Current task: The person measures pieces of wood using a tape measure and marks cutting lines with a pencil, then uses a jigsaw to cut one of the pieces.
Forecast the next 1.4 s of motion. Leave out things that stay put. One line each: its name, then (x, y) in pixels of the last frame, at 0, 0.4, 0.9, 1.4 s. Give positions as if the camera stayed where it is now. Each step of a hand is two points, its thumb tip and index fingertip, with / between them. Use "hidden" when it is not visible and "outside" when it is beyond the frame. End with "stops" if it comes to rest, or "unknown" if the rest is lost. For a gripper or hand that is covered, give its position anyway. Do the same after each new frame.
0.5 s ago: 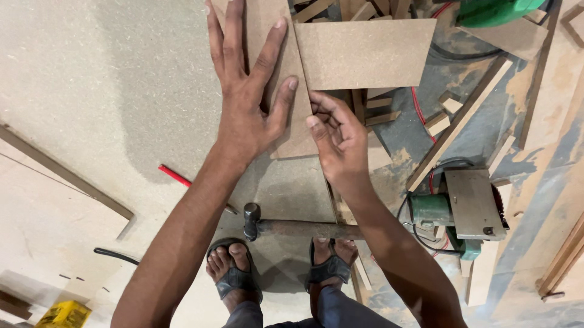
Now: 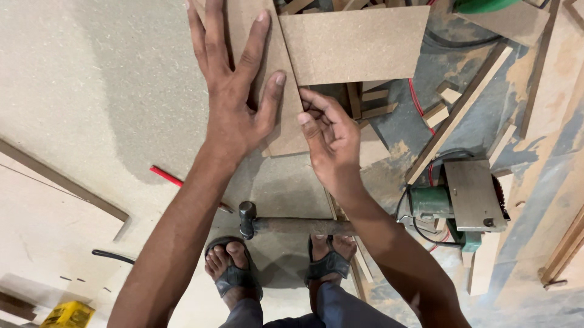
left hand: (279, 76)/(266, 28) (279, 77)/(266, 30) (280, 79)/(266, 29) (261, 68)/(266, 24)
right hand: (300, 117)/(300, 92) (299, 118)/(301, 90) (299, 117)/(301, 89) (301, 125)/(274, 80)

